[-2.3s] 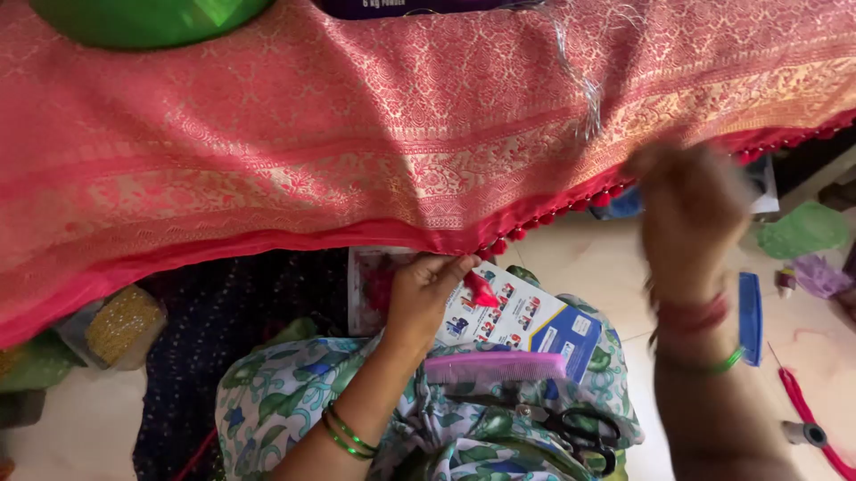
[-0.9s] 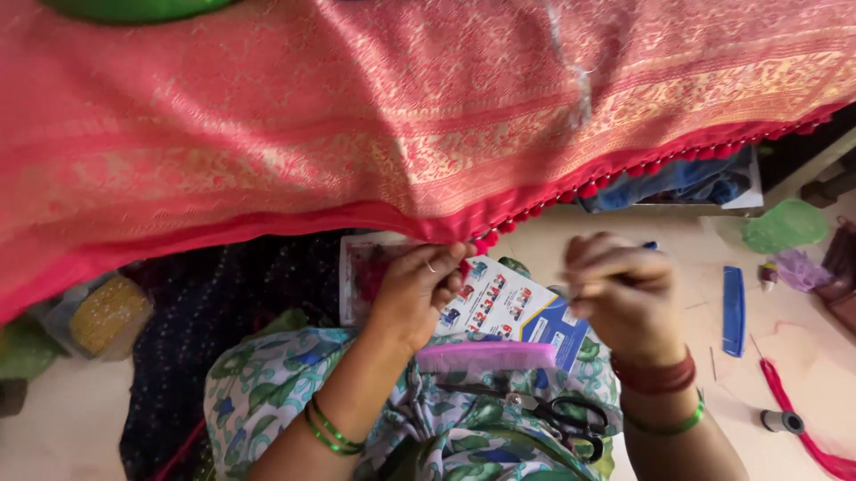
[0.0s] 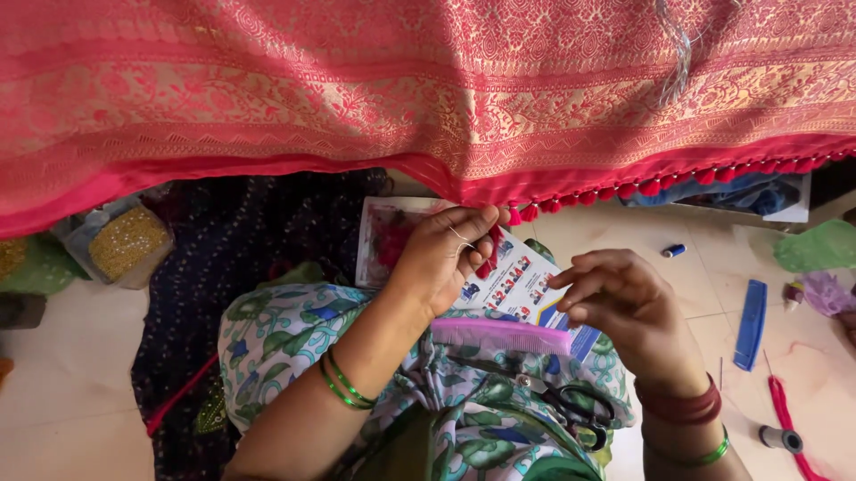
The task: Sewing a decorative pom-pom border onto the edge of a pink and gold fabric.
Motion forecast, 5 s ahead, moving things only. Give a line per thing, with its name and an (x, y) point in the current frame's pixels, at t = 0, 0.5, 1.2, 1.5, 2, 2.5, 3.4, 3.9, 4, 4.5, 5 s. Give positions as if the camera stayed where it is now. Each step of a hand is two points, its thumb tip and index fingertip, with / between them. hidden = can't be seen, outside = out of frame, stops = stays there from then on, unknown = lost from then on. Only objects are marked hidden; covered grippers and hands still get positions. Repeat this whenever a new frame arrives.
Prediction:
red thread tassel bunch: (490, 251) (491, 239) (470, 263) (473, 246) (469, 263) (450, 242) (453, 271) (460, 232) (469, 260) (500, 247) (499, 246)
pink and gold fabric: (435, 87) (467, 73) (479, 75) (476, 70) (477, 69) (485, 79) (462, 84) (461, 82) (466, 82) (485, 85) (477, 86)
left hand: (486, 211)/(501, 219) (485, 223)/(496, 230) (487, 234)/(492, 241) (477, 220)/(479, 218) (484, 237)/(486, 236) (483, 234)/(476, 225) (481, 230)/(481, 225) (481, 218)/(476, 215) (488, 223)/(489, 216) (491, 222)/(484, 217) (475, 221)/(467, 216)
right hand: (575, 310)/(578, 263) (595, 297)/(582, 264) (516, 232)/(489, 230) (475, 201)/(476, 187) (499, 243)/(495, 219) (514, 237)/(495, 230) (543, 265)/(514, 252) (493, 201)/(478, 187) (515, 207)/(519, 199) (518, 217)/(518, 222) (512, 223)/(511, 223)

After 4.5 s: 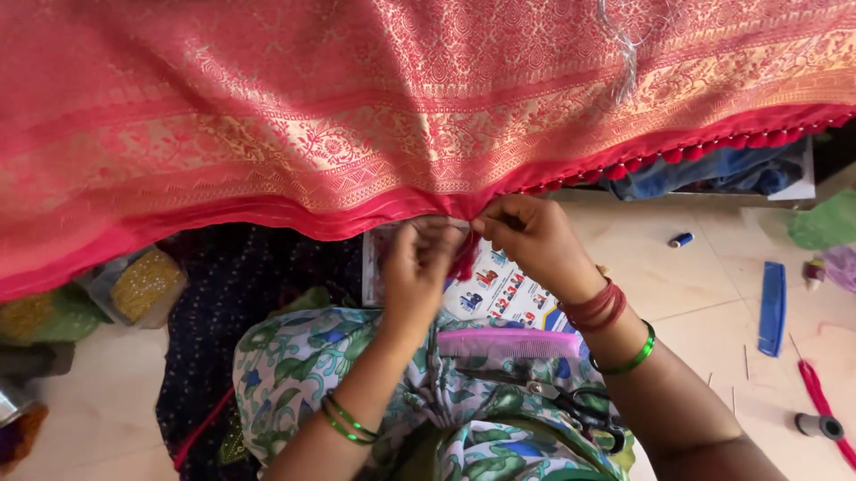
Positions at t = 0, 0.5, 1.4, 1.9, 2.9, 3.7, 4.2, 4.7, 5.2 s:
red thread tassel bunch: (465, 257) (464, 256) (470, 265) (474, 270) (471, 236) (471, 249) (472, 259) (473, 270) (452, 258)
pink and gold fabric: (428, 104) (419, 107) (451, 96) (426, 105) (431, 98) (419, 104) (428, 99) (431, 104) (434, 112)
left hand: (452, 233)/(447, 229) (436, 234)/(428, 230) (479, 248)/(477, 244) (463, 239)/(455, 236) (477, 261)/(472, 249) (463, 231)/(453, 237) (476, 254)/(475, 244) (462, 251)/(461, 246) (491, 254)/(482, 247)
right hand: (479, 225)/(480, 230) (472, 232)/(473, 232) (503, 242)/(494, 234) (484, 244)/(467, 226) (495, 241)/(495, 234) (518, 244)/(492, 236) (506, 265)/(499, 257) (483, 255)/(474, 242) (509, 252)/(506, 236)

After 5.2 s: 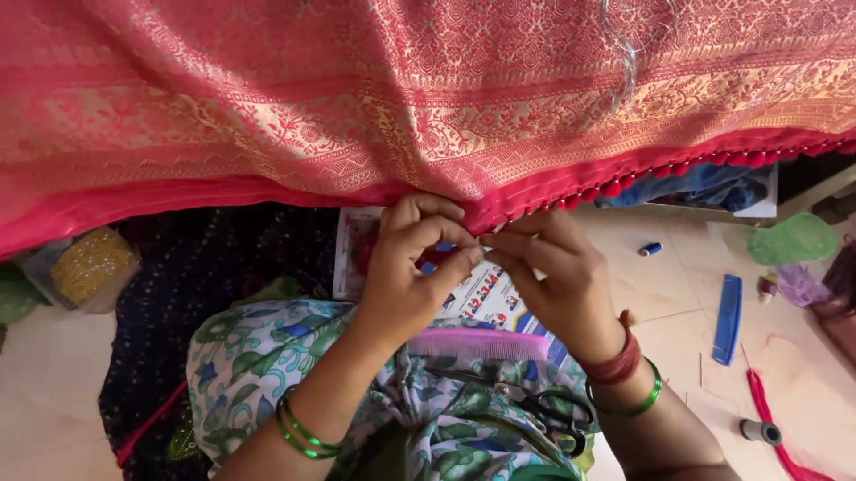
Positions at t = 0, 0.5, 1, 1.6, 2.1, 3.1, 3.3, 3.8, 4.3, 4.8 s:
black-handled scissors: (527, 401) (527, 401) (527, 401) (527, 401) (574, 427) (548, 321) (567, 327) (576, 259) (543, 237) (545, 363)
red thread tassel bunch: (437, 258) (465, 291) (466, 268) (445, 240) (456, 248) (434, 265) (429, 268) (444, 238) stops
pink and gold fabric: (428, 102) (424, 100) (421, 101) (436, 99) (452, 84) (390, 84) (394, 87) (409, 83) (406, 78) (420, 81)
left hand: (478, 256)/(469, 248) (485, 258)/(476, 247) (446, 237)/(454, 237) (453, 260)/(445, 257) (452, 220)/(451, 221) (419, 239)/(419, 242) (430, 208)/(429, 210) (444, 221)/(452, 217) (442, 226)/(451, 227) (450, 196)/(455, 193)
right hand: (496, 255)/(495, 238) (495, 257)/(498, 239) (507, 241)/(509, 239) (546, 393)/(533, 373) (599, 460)/(587, 435) (575, 368)/(584, 364) (584, 373)/(602, 352) (594, 318)/(614, 272) (559, 295)/(576, 244) (572, 406)/(569, 357)

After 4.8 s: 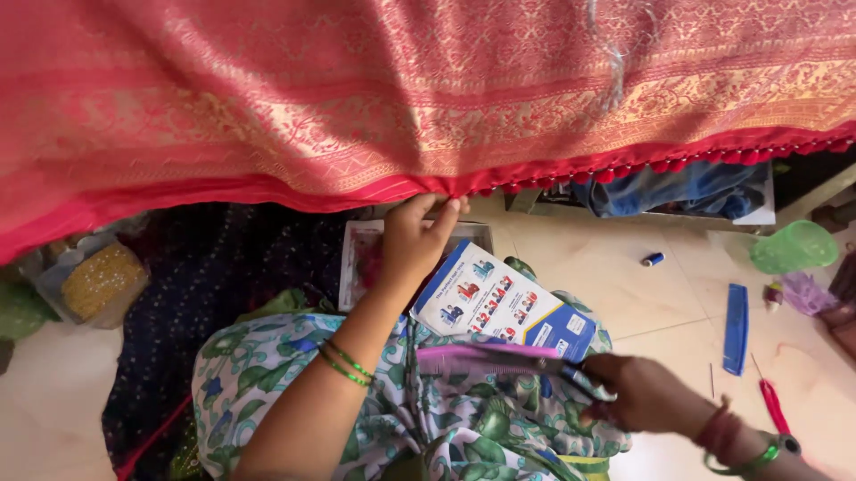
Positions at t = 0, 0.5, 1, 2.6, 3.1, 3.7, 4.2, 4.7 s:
black-handled scissors: (551, 370) (537, 407) (531, 392) stops
red thread tassel bunch: (446, 246) (445, 241) (458, 273) (450, 271) (446, 236) (448, 256) (447, 271) hidden
pink and gold fabric: (425, 96) (426, 101) (431, 96) (393, 103) (410, 96) (431, 98) (422, 110) (422, 115)
left hand: (455, 204)/(460, 201) (441, 217)/(456, 207) (466, 232)/(472, 232) (467, 230)/(463, 241) (470, 227)/(467, 233) (464, 228)/(463, 232) (459, 238)/(462, 242) (465, 241)/(467, 247)
right hand: (580, 415)/(575, 365) (574, 427)/(556, 391) (483, 234)/(471, 225) unknown

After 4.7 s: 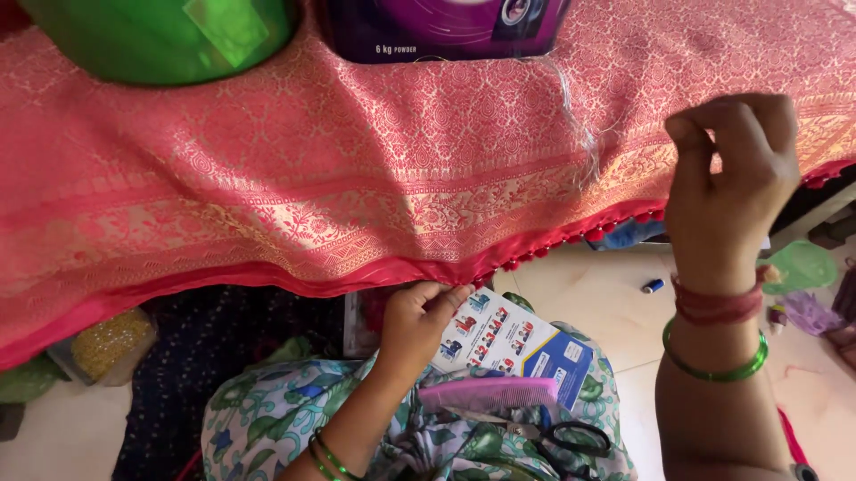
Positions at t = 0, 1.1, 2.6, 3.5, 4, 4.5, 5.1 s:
red thread tassel bunch: hidden (457, 323) (467, 328) (467, 300) (457, 317) (465, 302) (448, 327)
pink and gold fabric: (415, 167) (401, 161) (419, 174) (408, 166) (403, 169) (414, 169) (394, 166)
left hand: (465, 290)/(467, 294) (451, 278)/(463, 279) (464, 285)/(478, 288) (453, 282)/(465, 282) (447, 282)/(457, 281) (454, 281)/(463, 281) (448, 278)/(458, 278)
right hand: (689, 139)/(686, 144) (760, 405)/(743, 369) (476, 364)/(475, 349) (597, 352)/(596, 345) unknown

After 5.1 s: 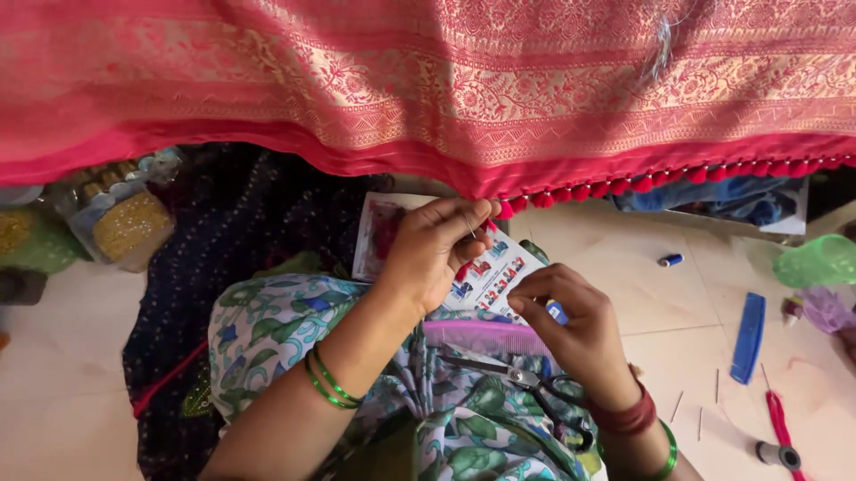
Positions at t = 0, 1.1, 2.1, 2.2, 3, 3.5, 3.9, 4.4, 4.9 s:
red thread tassel bunch: (471, 257) (481, 259) (484, 256) (489, 246) (431, 271) (449, 267) (463, 264) (444, 234) (461, 257)
pink and gold fabric: (444, 77) (456, 77) (457, 80) (457, 81) (427, 54) (428, 67) (428, 67) (453, 59) (461, 57)
left hand: (479, 207)/(488, 210) (490, 215)/(501, 220) (484, 215)/(499, 218) (486, 216)/(500, 219) (479, 220)/(478, 225) (466, 217)/(466, 201) (466, 224)/(469, 217) (473, 225)/(467, 216) (465, 227)/(469, 226)
right hand: (516, 304)/(518, 298) (489, 277)/(488, 288) (494, 288)/(502, 284) (491, 288)/(499, 278) (471, 190)/(458, 179) (468, 181)/(458, 170) (494, 226)/(491, 212) (475, 210)/(454, 201) (491, 231)/(491, 217)

